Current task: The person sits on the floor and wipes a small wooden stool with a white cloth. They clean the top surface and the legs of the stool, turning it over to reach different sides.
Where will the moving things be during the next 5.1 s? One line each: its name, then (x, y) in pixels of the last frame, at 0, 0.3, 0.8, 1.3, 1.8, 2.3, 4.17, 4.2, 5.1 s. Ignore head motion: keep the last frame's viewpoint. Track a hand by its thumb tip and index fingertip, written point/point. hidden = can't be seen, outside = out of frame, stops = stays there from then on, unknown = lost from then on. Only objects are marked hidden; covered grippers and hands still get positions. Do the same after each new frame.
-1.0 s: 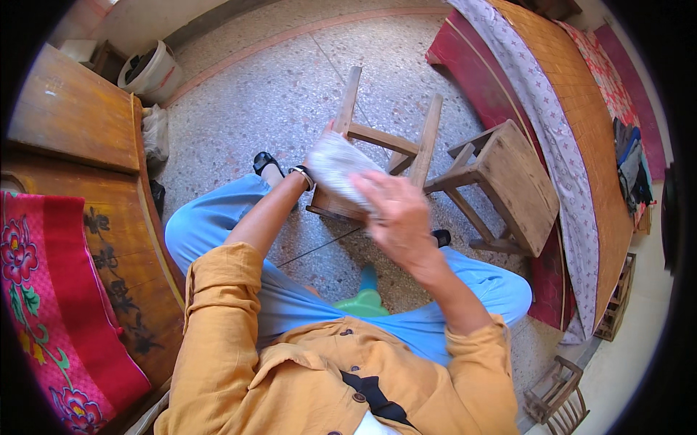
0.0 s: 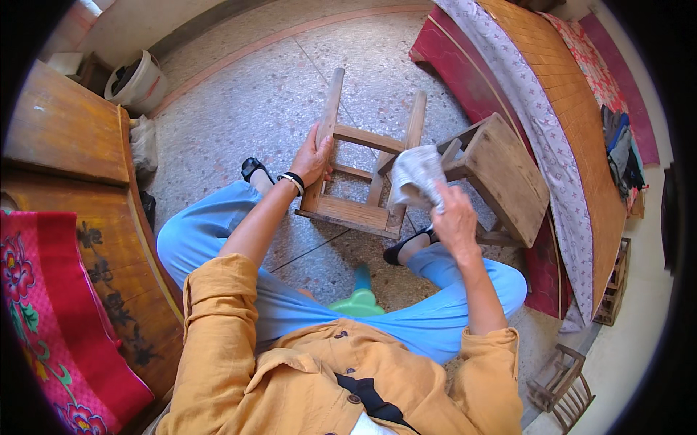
white cloth: (417, 177) (403, 174) (417, 107) (341, 117) (350, 119) (400, 139) (437, 127) (432, 126) (365, 213)
right hand: (434, 211)/(429, 183) (394, 204)/(419, 169) (426, 127)/(428, 105) (375, 143)/(344, 121) (382, 141)/(357, 125) (430, 156)/(406, 129) (434, 162)/(434, 134) (428, 165)/(428, 138) (395, 243)/(371, 226)

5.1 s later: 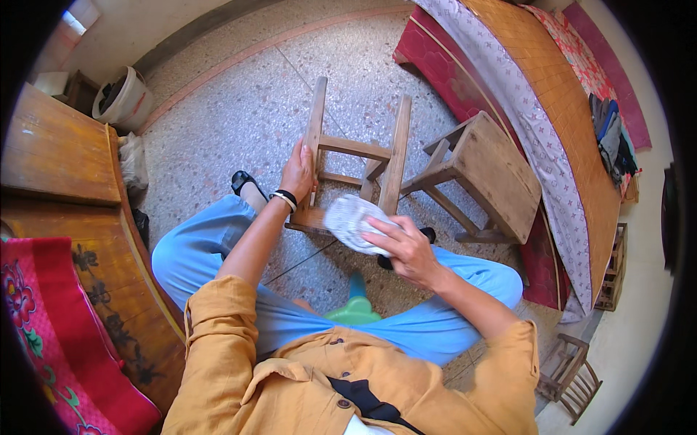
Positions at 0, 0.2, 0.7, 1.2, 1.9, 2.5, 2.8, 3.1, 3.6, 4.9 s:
white cloth: (355, 222) (318, 216) (385, 171) (381, 136) (377, 175) (374, 174) (371, 173) (385, 182) (382, 173) (345, 216)
left hand: (309, 147)/(305, 137) (308, 148)/(304, 135) (308, 149)/(305, 136) (302, 149)/(302, 145) (358, 180)/(350, 149) (366, 182)/(358, 154) (362, 183)/(355, 155) (363, 183)/(358, 154) (347, 162)/(351, 155) (317, 146)/(300, 133)
right hand: (387, 249)/(362, 235) (356, 237)/(327, 226) (410, 200)/(397, 172) (384, 170)/(379, 143) (373, 196)/(387, 170) (362, 200)/(392, 169) (370, 190)/(391, 169) (407, 181)/(416, 172) (365, 197)/(379, 172) (373, 240)/(354, 228)

